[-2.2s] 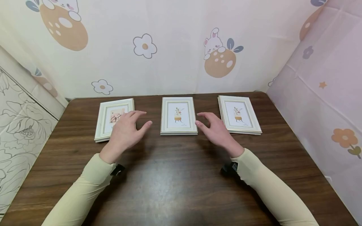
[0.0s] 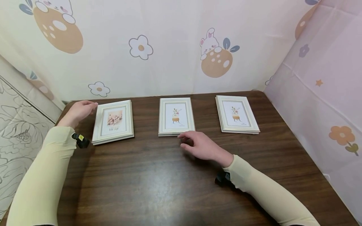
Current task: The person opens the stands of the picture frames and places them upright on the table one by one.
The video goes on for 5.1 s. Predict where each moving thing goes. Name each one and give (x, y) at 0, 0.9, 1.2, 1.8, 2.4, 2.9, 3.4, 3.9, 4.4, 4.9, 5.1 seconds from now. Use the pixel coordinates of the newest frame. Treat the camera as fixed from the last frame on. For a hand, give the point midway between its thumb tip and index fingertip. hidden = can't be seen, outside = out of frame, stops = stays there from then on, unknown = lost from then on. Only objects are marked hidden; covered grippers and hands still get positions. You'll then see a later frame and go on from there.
white picture frame with pink bouquet picture: (114, 121) (114, 121) (114, 122) (112, 120) (112, 118) (112, 117) (110, 117) (112, 118) (119, 120) (128, 127) (130, 130)
left hand: (99, 103) (108, 108) (106, 107) (101, 103) (97, 97) (96, 96) (92, 97) (89, 97) (96, 95) (111, 96) (114, 97)
right hand: (185, 142) (185, 145) (185, 144) (188, 139) (193, 134) (195, 131) (194, 132) (194, 130) (193, 129) (185, 134) (182, 138)

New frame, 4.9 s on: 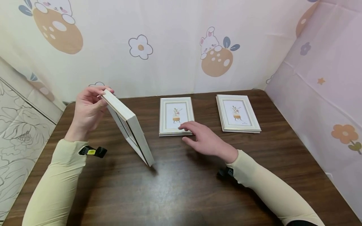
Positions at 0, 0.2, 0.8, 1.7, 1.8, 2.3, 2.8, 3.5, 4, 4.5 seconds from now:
white picture frame with pink bouquet picture: (128, 127) (130, 130) (136, 138) (135, 136) (135, 135) (134, 136) (133, 136) (134, 136) stops
left hand: (110, 97) (113, 97) (124, 100) (128, 94) (127, 94) (126, 95) (126, 101) stops
right hand: (186, 134) (182, 138) (166, 138) (155, 138) (155, 137) (158, 138) (164, 134) (164, 133) stops

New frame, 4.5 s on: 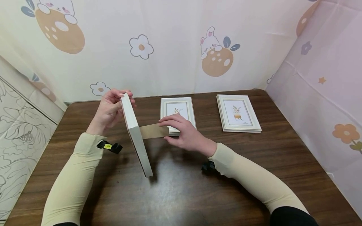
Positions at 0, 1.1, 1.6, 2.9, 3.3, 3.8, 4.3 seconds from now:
white picture frame with pink bouquet picture: (137, 135) (127, 128) (125, 123) (112, 110) stops
left hand: (128, 100) (112, 99) (103, 98) (90, 93) (89, 94) (87, 90) (104, 92)
right hand: (167, 132) (183, 133) (186, 131) (190, 127) (194, 125) (199, 122) (205, 120)

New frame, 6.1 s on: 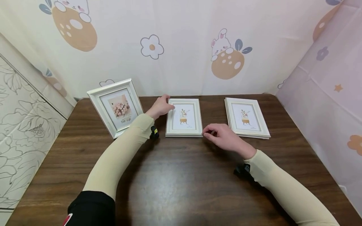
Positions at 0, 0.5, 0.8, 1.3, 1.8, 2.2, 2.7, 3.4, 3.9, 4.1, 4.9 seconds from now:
white picture frame with potted plant picture: (184, 117) (184, 117) (187, 120) (188, 121) (188, 119) (189, 118) (187, 118) (176, 117) (171, 118) (168, 119) (166, 125)
left hand: (177, 102) (177, 104) (177, 108) (178, 107) (180, 100) (179, 98) (175, 98) (160, 93) (154, 87) stops
right hand: (209, 135) (211, 134) (213, 132) (217, 128) (221, 123) (222, 125) (221, 132) (221, 128) (213, 131) (209, 134) (192, 135)

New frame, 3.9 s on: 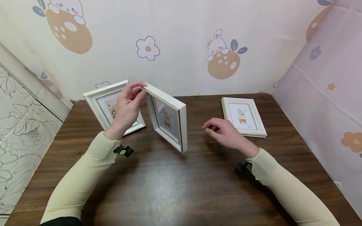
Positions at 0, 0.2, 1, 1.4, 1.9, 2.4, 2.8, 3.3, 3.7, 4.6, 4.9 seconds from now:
white picture frame with potted plant picture: (167, 119) (164, 120) (161, 126) (163, 127) (161, 126) (161, 127) (159, 127) (158, 128) stops
right hand: (210, 130) (206, 134) (190, 135) (184, 133) (180, 132) (179, 134) (180, 133) (182, 133) (184, 132) stops

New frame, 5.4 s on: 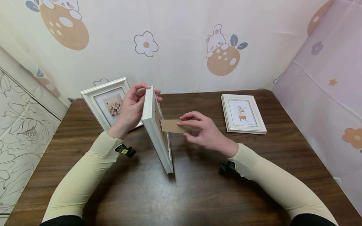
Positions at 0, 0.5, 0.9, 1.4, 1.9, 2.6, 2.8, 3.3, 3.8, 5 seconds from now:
white picture frame with potted plant picture: (158, 129) (158, 130) (158, 131) (160, 130) (166, 127) (169, 120) (169, 117) (167, 109) (169, 107) (174, 101)
left hand: (154, 90) (156, 91) (156, 91) (157, 91) (155, 90) (151, 88) (150, 88) (148, 84) (150, 83) (158, 80)
right hand: (187, 129) (187, 131) (185, 132) (184, 130) (188, 126) (198, 126) (200, 125) (202, 129) (202, 137) (204, 137)

